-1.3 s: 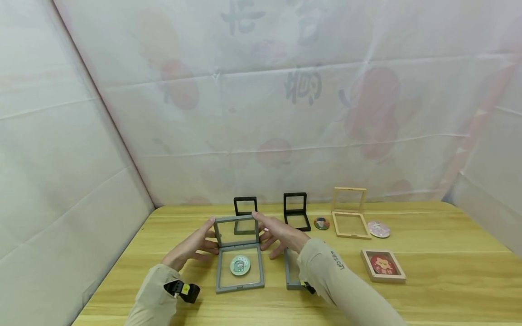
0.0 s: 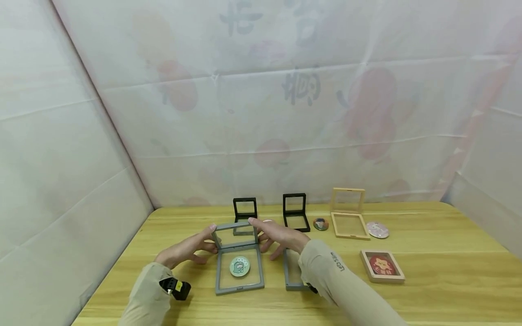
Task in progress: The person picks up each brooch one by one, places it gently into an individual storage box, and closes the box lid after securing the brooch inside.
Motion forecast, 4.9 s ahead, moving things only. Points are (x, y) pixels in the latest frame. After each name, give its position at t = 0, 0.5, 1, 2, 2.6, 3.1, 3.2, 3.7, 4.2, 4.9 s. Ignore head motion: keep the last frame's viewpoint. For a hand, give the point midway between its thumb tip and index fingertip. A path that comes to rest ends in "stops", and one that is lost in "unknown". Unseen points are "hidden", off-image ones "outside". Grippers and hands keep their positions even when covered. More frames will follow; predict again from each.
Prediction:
left hand: (217, 235) (220, 241) (219, 241) (220, 247) (222, 250) (221, 254) (221, 255) (220, 258) (219, 262) (220, 269)
right hand: (255, 228) (255, 230) (256, 233) (256, 241) (255, 248) (257, 252) (256, 252) (256, 255) (258, 257) (257, 264)

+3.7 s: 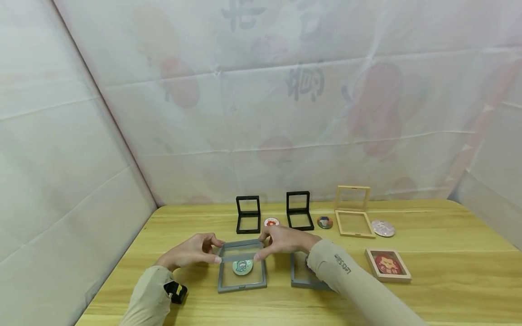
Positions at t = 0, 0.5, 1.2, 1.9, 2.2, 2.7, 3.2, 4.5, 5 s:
left hand: (223, 257) (222, 261) (223, 269) (225, 273) (227, 273) (227, 278) (227, 279) (227, 271) (226, 267)
right hand: (260, 254) (261, 256) (261, 263) (262, 268) (261, 268) (261, 270) (262, 275) stops

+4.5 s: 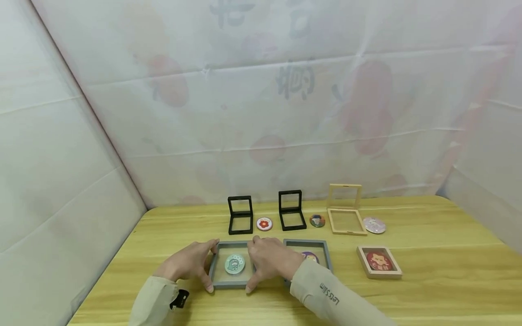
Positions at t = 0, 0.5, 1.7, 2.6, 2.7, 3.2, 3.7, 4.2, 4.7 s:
left hand: (219, 273) (218, 269) (225, 246) (225, 237) (225, 235) (228, 229) (230, 229) (232, 230) (234, 237)
right hand: (253, 278) (251, 276) (263, 239) (267, 231) stops

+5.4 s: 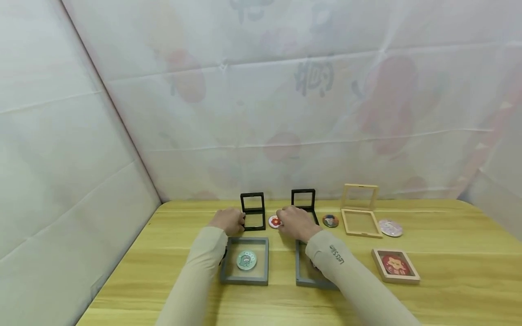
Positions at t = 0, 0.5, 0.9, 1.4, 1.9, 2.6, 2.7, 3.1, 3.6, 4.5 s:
white brooch with red flower: (277, 221) (277, 221) (276, 222) (275, 223) (275, 223) (272, 220) (272, 220) (268, 221) (263, 220) (257, 223)
right hand: (284, 226) (282, 227) (280, 227) (277, 230) (277, 227) (276, 226) (275, 225) (272, 225) (269, 226) (264, 228)

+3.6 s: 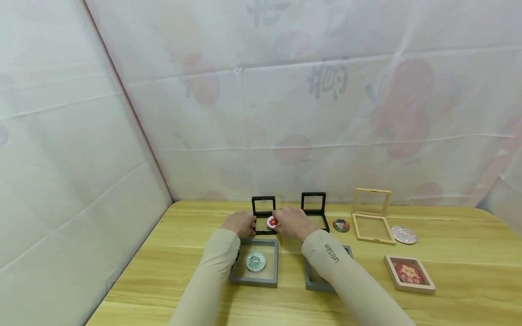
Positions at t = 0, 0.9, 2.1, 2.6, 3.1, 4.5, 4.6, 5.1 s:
left hand: (255, 235) (254, 235) (255, 234) (255, 236) (253, 223) (254, 205) (254, 204) (258, 206)
right hand: (279, 228) (273, 230) (273, 229) (271, 229) (273, 221) (277, 210) (277, 209) (276, 205)

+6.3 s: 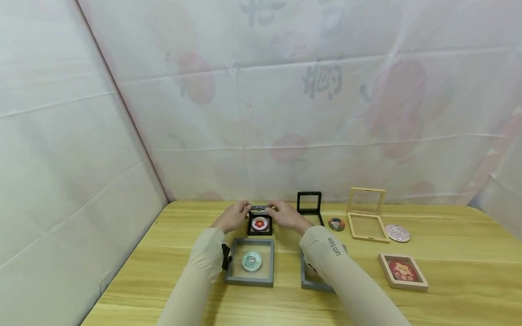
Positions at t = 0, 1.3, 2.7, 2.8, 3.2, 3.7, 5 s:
left hand: (254, 209) (256, 217) (255, 219) (256, 220) (255, 222) (255, 225) (255, 230)
right hand: (268, 210) (269, 217) (269, 219) (270, 219) (269, 221) (270, 222) (270, 229)

